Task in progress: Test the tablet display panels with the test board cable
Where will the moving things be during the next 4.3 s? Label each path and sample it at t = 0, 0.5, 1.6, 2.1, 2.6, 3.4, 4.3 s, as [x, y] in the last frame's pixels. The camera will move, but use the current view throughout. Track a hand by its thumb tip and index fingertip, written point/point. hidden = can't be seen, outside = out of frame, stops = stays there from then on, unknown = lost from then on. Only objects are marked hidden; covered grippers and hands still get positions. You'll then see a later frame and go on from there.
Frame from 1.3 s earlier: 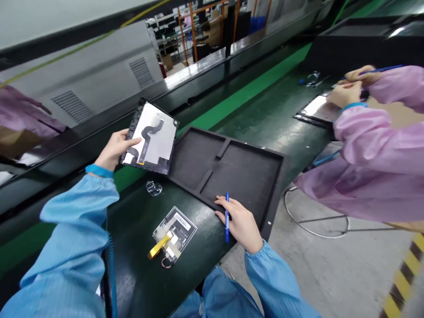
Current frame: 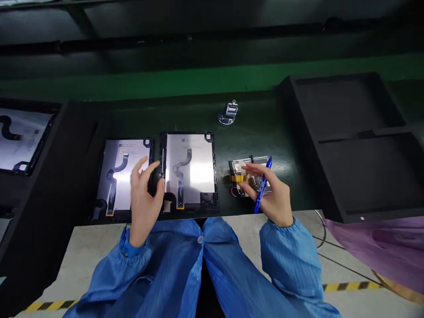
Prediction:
blue pen: [263, 185] [269, 225] [223, 207] [234, 182] [234, 187] [238, 187] [233, 186]
left hand: [162, 176]/[159, 161] [181, 168]/[180, 168] [180, 169]/[183, 165] [181, 170]/[184, 163] [198, 179]/[202, 198] [207, 176]/[203, 179] [209, 179]/[209, 183]
right hand: [240, 183]/[246, 164] [260, 198]/[253, 190] [199, 188]/[208, 198] [214, 180]/[223, 179] [211, 182]/[227, 183] [216, 174]/[230, 180] [212, 177]/[225, 182]

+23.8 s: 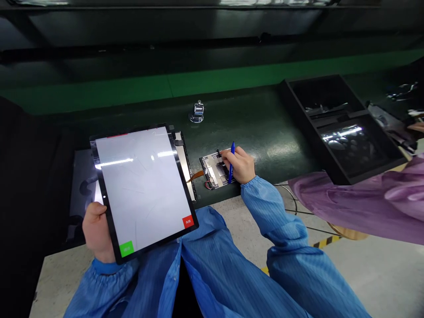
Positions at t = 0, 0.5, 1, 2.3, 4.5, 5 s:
tablet display panel with black flex cable: hidden hidden [163, 173] [169, 189] hidden hidden
blue pen: [231, 163] [233, 161] [217, 154] [214, 174] [217, 137] [221, 160]
test board with orange ribbon cable: [219, 169] [218, 168] [219, 178] [226, 166] [221, 171] [218, 172]
right hand: [224, 156]/[220, 160] [226, 155]/[220, 156] [187, 154]/[186, 151] [193, 175]/[199, 171] [203, 136]/[197, 127] [203, 156]/[200, 156]

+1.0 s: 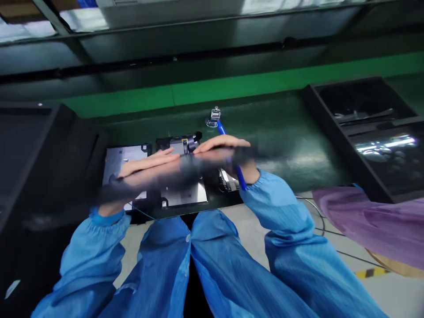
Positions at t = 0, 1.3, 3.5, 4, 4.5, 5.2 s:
tablet display panel with black flex cable: [179, 172] [183, 188] hidden hidden [10, 148] [10, 148]
blue pen: [231, 155] [228, 176] [232, 140] [236, 163] [236, 175] [262, 163]
test board with orange ribbon cable: [232, 178] [240, 169] [235, 174] [231, 175] [235, 169] [235, 171]
left hand: [162, 163]/[165, 160] [160, 178]/[182, 164] unknown
right hand: [203, 155]/[202, 152] [207, 175]/[213, 172] [218, 139]/[213, 131] [218, 159]/[215, 159] [216, 180]/[214, 171] [245, 149]/[238, 153]

